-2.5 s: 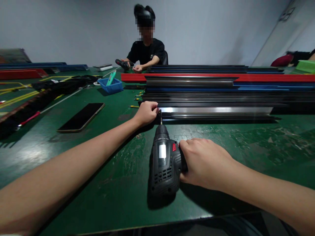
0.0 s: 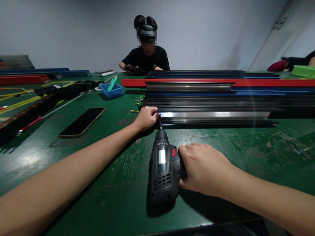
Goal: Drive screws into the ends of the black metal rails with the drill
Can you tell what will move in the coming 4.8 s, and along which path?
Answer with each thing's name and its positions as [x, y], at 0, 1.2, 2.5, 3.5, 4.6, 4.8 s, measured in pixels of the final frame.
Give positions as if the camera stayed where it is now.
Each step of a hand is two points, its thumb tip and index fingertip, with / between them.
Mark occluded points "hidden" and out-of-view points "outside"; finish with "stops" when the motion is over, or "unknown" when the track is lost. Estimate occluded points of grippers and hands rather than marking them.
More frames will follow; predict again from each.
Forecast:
right hand: [180, 175]/[183, 164] [180, 175]/[183, 163] [179, 175]/[183, 163] [180, 174]/[183, 163] [180, 181]/[172, 151] [194, 136]/[188, 115]

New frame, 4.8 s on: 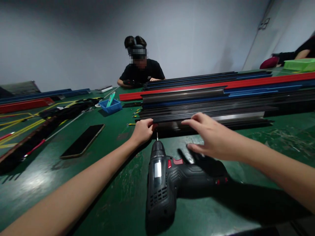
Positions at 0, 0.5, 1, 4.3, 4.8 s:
black metal rail: [209, 122] [204, 121] [204, 113] hidden hidden
black metal rail: hidden hidden hidden [204, 89] [206, 121]
left hand: [156, 126]/[153, 131] [154, 125]/[152, 130] [150, 123]/[155, 119] unknown
right hand: [190, 145]/[182, 124] [233, 115]/[225, 112] [239, 108]/[231, 103] [238, 81]/[237, 83] [246, 109]/[236, 108]

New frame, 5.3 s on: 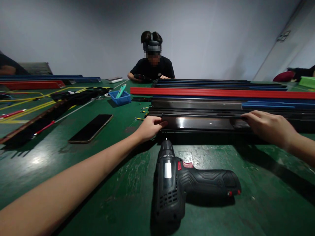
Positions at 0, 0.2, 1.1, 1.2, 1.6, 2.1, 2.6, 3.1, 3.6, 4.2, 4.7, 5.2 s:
black cordless drill: [173, 180] [173, 180] [174, 180] [173, 180] [190, 208] [183, 186] [179, 186] [175, 189] [173, 190] stops
black metal rail: [218, 123] [218, 123] [222, 125] [222, 124] [223, 129] [223, 131] stops
left hand: [169, 123]/[159, 130] [169, 123]/[160, 129] [165, 124]/[165, 127] [164, 124]/[164, 127] [165, 127]/[161, 132] [165, 129]/[165, 131] [168, 124]/[164, 128] [170, 124]/[161, 130] [170, 124]/[162, 131] [168, 124]/[160, 131] stops
right hand: [249, 120]/[241, 118] [245, 120]/[240, 120] [193, 200]/[187, 167] [193, 198]/[188, 172] [216, 217]/[196, 182] [208, 193]/[194, 170] [204, 196]/[193, 175] [197, 201]/[191, 180] [186, 212]/[195, 183] [189, 215]/[196, 188] [186, 212]/[196, 188] [189, 214]/[197, 191]

